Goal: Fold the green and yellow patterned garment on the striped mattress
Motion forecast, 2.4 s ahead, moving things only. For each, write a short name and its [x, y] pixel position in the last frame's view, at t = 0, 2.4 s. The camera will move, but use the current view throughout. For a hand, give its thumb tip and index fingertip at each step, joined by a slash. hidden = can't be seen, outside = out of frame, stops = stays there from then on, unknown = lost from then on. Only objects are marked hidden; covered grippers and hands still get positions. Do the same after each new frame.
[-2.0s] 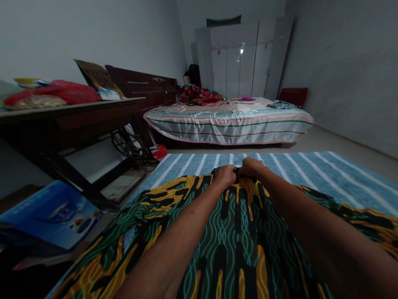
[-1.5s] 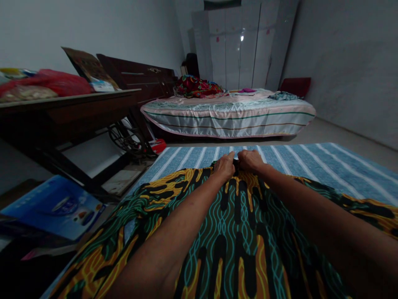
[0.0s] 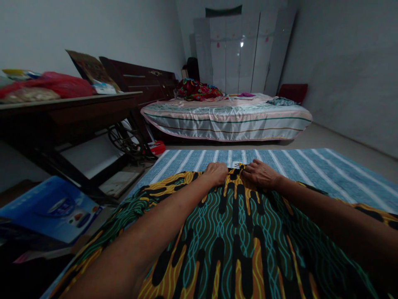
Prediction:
left hand: [227, 174]/[224, 174] [239, 177]/[240, 176]
right hand: [247, 176]/[246, 176] [253, 159]/[252, 162]

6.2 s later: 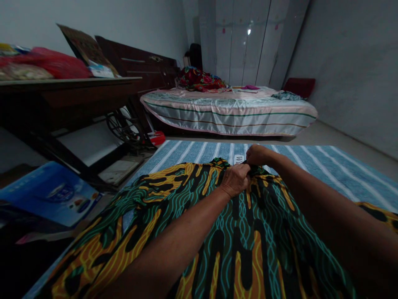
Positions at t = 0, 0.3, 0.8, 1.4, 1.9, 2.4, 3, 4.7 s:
left hand: [244, 175]/[249, 174] [246, 173]/[249, 171] [247, 172]/[250, 171] [246, 168]/[249, 166] [244, 167]/[246, 157] [241, 173]/[246, 158] [233, 169]/[234, 159] unknown
right hand: [248, 164]/[248, 165] [250, 164]/[247, 165] [249, 163]/[248, 163] [258, 162]/[250, 159] [256, 170]/[243, 162] [257, 172]/[250, 172] [249, 173]/[244, 168] [234, 167]/[233, 166]

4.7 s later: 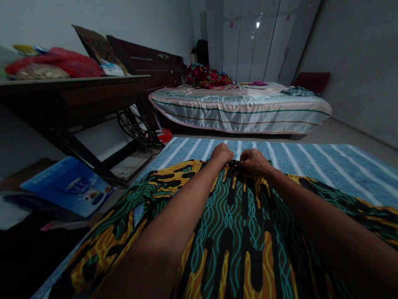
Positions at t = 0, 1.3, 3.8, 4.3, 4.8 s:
right hand: [242, 164]/[241, 164] [234, 166]/[234, 166] [230, 169]/[228, 172] [231, 171]/[228, 174] [230, 173]/[227, 175]

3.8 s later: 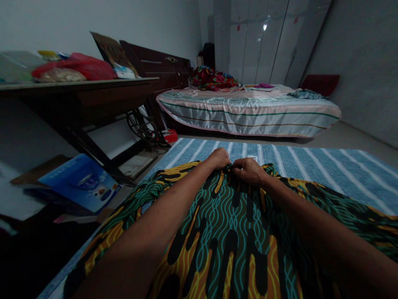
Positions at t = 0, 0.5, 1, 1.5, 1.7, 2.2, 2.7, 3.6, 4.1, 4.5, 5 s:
left hand: [229, 163]/[230, 165] [225, 168]/[231, 168] [226, 164]/[228, 163] [227, 167]/[228, 166] [227, 164]/[223, 163] [223, 162]/[226, 159] [238, 158]/[230, 160] [234, 166]/[232, 157] [234, 160]/[230, 155] [229, 159]/[229, 159] [233, 155]/[226, 157]

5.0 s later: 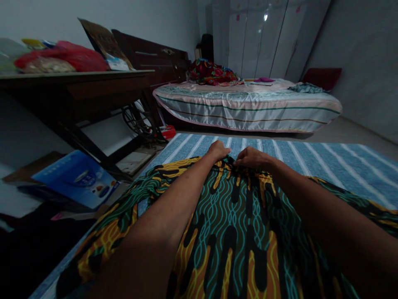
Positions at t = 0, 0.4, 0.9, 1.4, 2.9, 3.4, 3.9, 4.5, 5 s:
left hand: [231, 150]/[224, 153] [226, 157]/[215, 161] [219, 158]/[215, 160] [217, 156]/[214, 159] [257, 159]/[255, 159] [263, 152]/[261, 153] [267, 154]/[258, 158] [269, 149]/[261, 153] [268, 147]/[261, 152]
right hand: [235, 164]/[240, 167] [237, 159]/[239, 163] [237, 153]/[237, 154] [258, 145]/[260, 148] [269, 154]/[268, 146] [268, 157]/[267, 146] [270, 156]/[270, 149] [274, 156]/[275, 156] [271, 156]/[270, 156]

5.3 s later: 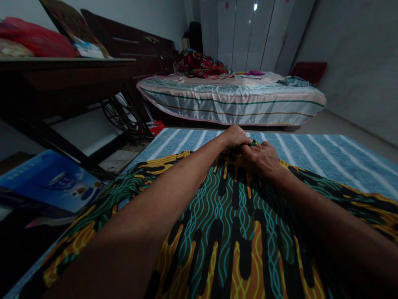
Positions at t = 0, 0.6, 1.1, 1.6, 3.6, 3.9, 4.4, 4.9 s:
left hand: [253, 142]/[245, 146] [251, 144]/[245, 145] [245, 144]/[248, 143] [224, 154]/[230, 154] [216, 147]/[219, 139] [214, 145]/[217, 137] [212, 149]/[212, 145] [226, 149]/[230, 144]
right hand: [247, 152]/[245, 154] [250, 147]/[255, 145] [250, 147]/[252, 148] [251, 146]/[252, 146] [253, 149]/[254, 144] [254, 146]/[253, 140] [253, 146]/[252, 142] [245, 153]/[244, 156]

